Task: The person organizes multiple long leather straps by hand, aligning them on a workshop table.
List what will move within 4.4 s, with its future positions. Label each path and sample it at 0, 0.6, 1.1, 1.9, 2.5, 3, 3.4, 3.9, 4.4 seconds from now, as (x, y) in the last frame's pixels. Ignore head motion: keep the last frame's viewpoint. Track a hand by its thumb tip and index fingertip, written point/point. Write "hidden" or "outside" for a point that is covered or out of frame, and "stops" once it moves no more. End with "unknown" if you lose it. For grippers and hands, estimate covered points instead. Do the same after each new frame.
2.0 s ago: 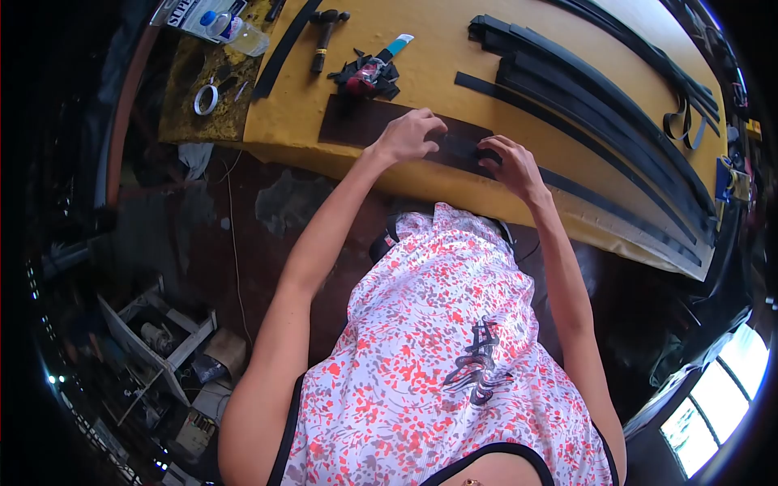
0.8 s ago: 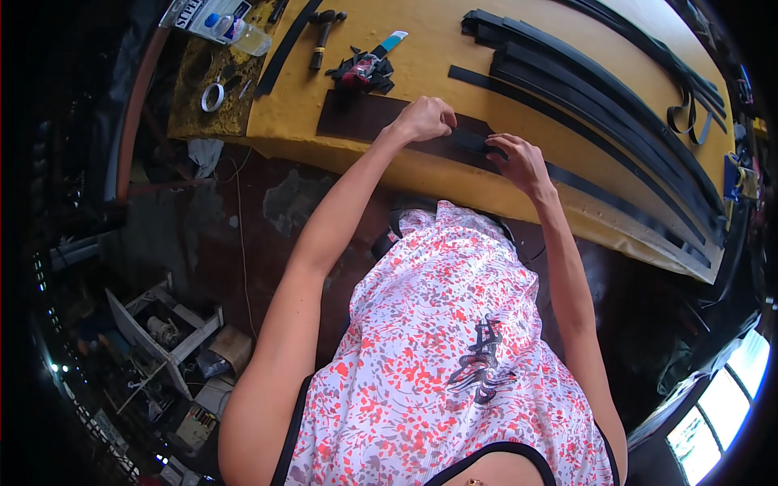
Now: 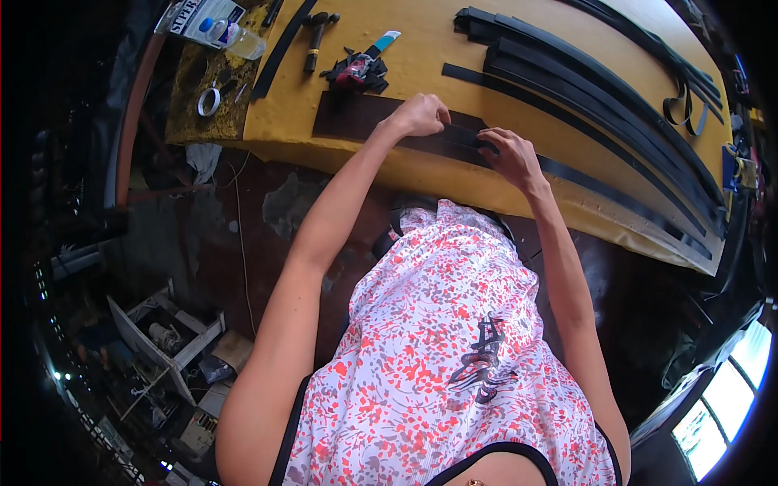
right hand: (483, 150)/(481, 136) (484, 145)/(480, 132) (472, 148)/(470, 135) (467, 147)/(464, 133) (467, 141)/(463, 132) (466, 143)/(462, 131) (467, 143)/(464, 130) (470, 146)/(466, 133) (473, 139)/(467, 128)

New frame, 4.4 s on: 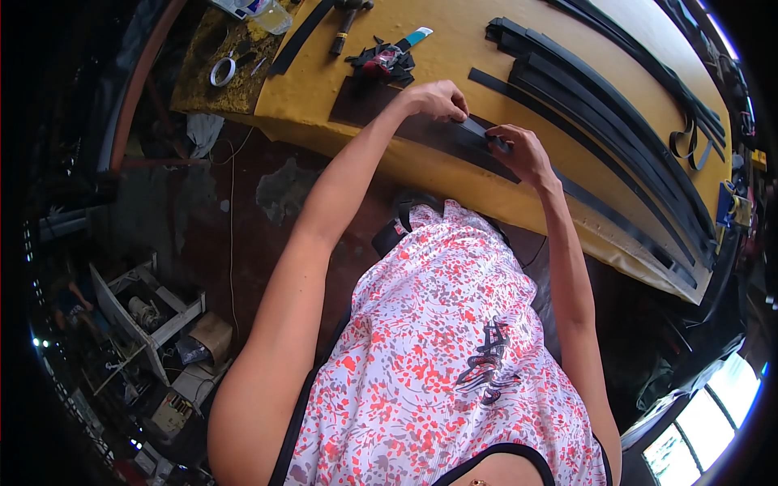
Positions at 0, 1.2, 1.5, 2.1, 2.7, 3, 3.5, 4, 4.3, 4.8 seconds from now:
left hand: (461, 121)/(461, 117) (454, 126)/(455, 122) (455, 128)/(457, 122) (455, 127)/(455, 123) (458, 123)/(457, 118) (452, 123)/(453, 119) (448, 126)/(452, 119) (437, 117)/(452, 115) (437, 119)/(450, 114) (427, 132)/(427, 123)

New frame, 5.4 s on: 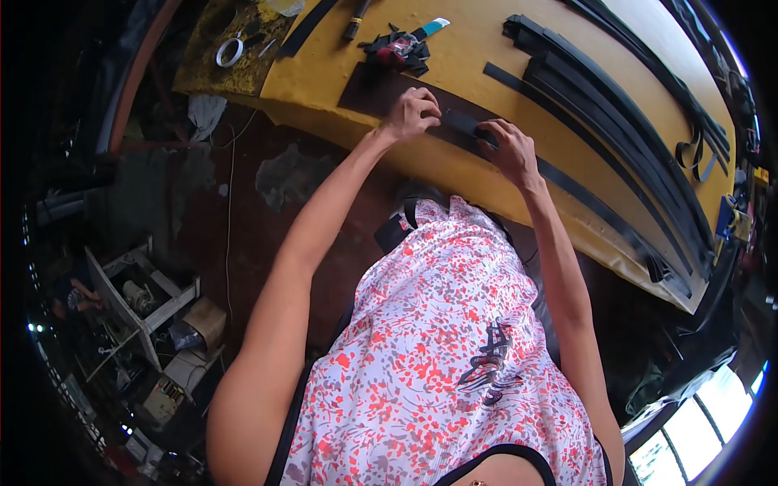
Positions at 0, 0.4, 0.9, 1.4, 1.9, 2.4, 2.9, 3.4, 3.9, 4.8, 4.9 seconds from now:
bundle of long black leather straps: (575, 190) (576, 190) (581, 192) (595, 198) (589, 195) (594, 195) (613, 214) (626, 225) (643, 237) (625, 229) (628, 229)
left hand: (435, 121)/(433, 116) (448, 125)/(453, 112) (456, 126)/(461, 111) (462, 128)/(465, 113) (466, 124)/(466, 111) (470, 138)/(476, 126) (473, 137)/(479, 129) (461, 135)/(475, 124) (445, 134)/(459, 125) (443, 135)/(456, 119) (459, 136)/(470, 124)
right hand: (483, 142)/(482, 127) (487, 137)/(484, 125) (490, 139)/(488, 123) (491, 146)/(492, 130) (504, 148)/(504, 130) (512, 157)/(513, 137) (565, 187)/(571, 170) (651, 247)/(653, 241) (689, 294)/(689, 290) (668, 278)/(672, 266) (667, 278)/(671, 265)

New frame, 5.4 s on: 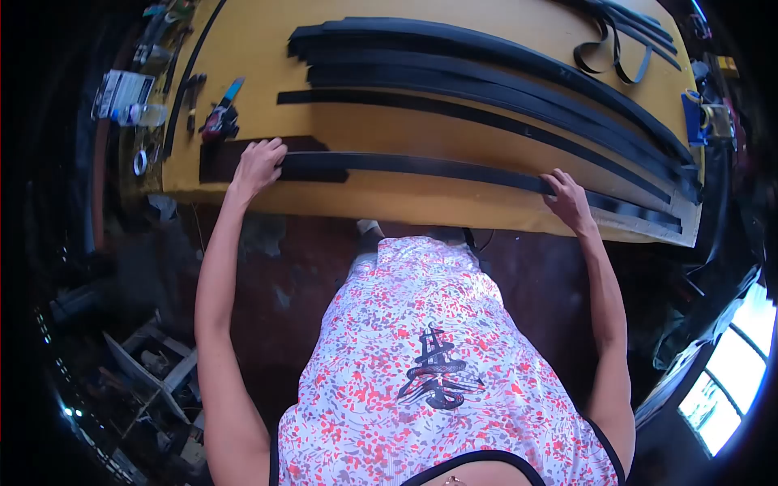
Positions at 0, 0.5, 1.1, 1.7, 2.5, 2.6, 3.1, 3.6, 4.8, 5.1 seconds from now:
bundle of long black leather straps: (459, 170) (440, 173) (447, 174) (435, 188) (433, 180) (432, 178) (432, 180) (444, 183) stops
left hand: (277, 167)/(276, 160) (277, 155)/(281, 126) (267, 226)/(267, 222) (273, 158)/(274, 152) (286, 151)/(285, 148) (286, 150)/(285, 147) (286, 150)/(285, 147) (286, 150)/(285, 147) (288, 155)/(278, 143) (288, 155)/(279, 144)
right hand: (546, 196)/(544, 173) (361, 160)/(352, 136) (327, 146)/(324, 129) (322, 150)/(320, 135) (322, 152)/(318, 136) (323, 151)/(319, 136) (325, 154)/(319, 139) (325, 149)/(321, 133) (313, 149)/(309, 131) (314, 149)/(310, 132)

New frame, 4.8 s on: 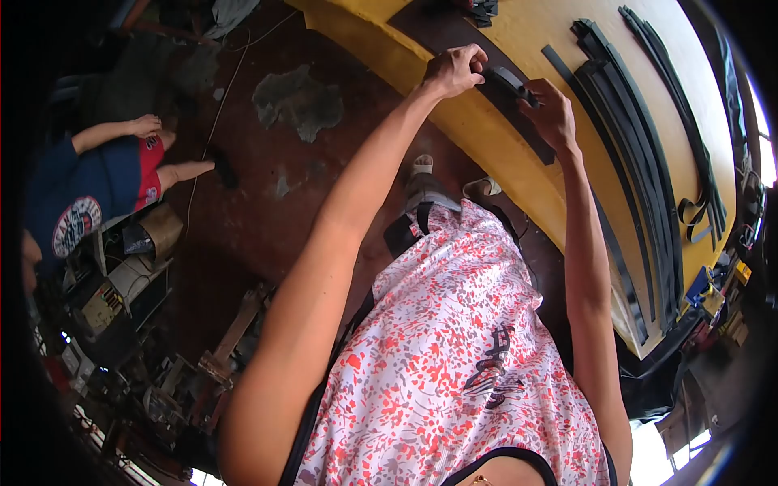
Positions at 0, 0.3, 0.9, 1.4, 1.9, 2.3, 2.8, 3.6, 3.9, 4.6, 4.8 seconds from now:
bundle of long black leather straps: (604, 221) (605, 221) (589, 204) (553, 181) (545, 187) (529, 182) (557, 218) (558, 247) (554, 247) (557, 249) (558, 205)
left hand: (481, 79)/(480, 62) (482, 80)/(481, 64) (497, 91)/(514, 82) (482, 84)/(499, 77) (395, 33)/(411, 26) (362, 20)/(384, 9) (589, 241)/(598, 239) (592, 235)/(603, 236) (589, 233)/(600, 234) (608, 256)/(615, 254) (662, 246)/(667, 246)
right hand: (520, 102)/(526, 85) (521, 103)/(526, 87) (533, 129)/(542, 110) (587, 220)/(599, 211) (612, 282)/(622, 275) (619, 297)/(631, 287) (622, 302)/(634, 290) (631, 326)/(641, 318) (633, 328)/(642, 321) (636, 326)/(645, 320) (672, 312)/(675, 313)

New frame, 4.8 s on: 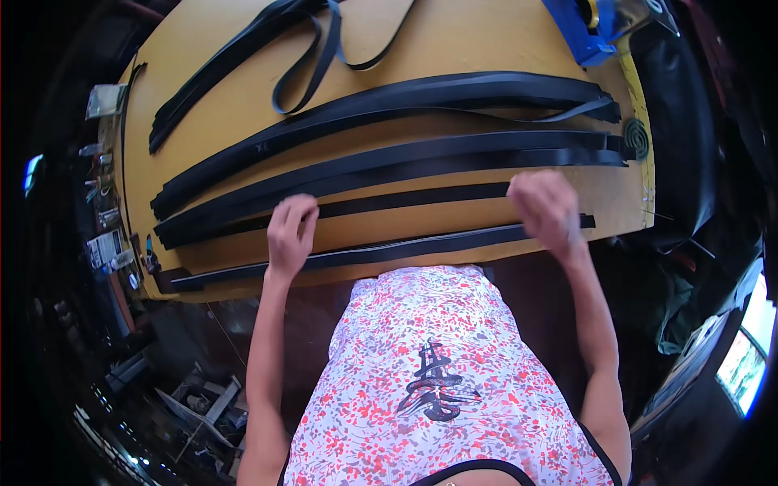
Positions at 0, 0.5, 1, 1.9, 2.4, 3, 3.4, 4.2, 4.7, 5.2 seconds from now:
bundle of long black leather straps: (371, 253) (371, 253) (371, 253) (371, 253) (371, 253) (371, 253) (513, 231) (509, 247) (508, 276) (511, 282)
black leather strap marked XL: (261, 147) (276, 135) (298, 139) (310, 225) (320, 232) (314, 228) (461, 198) stops
left hand: (317, 211)/(316, 205) (390, 117)/(386, 101) (202, 200)/(197, 183) (197, 261)/(198, 255) (191, 265)/(189, 263) (237, 238)/(235, 234) (483, 238)/(483, 233) (556, 230)/(569, 210) (549, 232)/(563, 214) (551, 230)/(563, 215)
right hand: (513, 194)/(519, 189) (511, 106)/(512, 100) (652, 123)/(653, 122) (529, 189)/(540, 184) (499, 196)/(506, 179) (588, 213)/(596, 204) (623, 215)/(627, 212) (612, 226)/(616, 221) (614, 219)/(617, 202) (611, 225)/(617, 214)

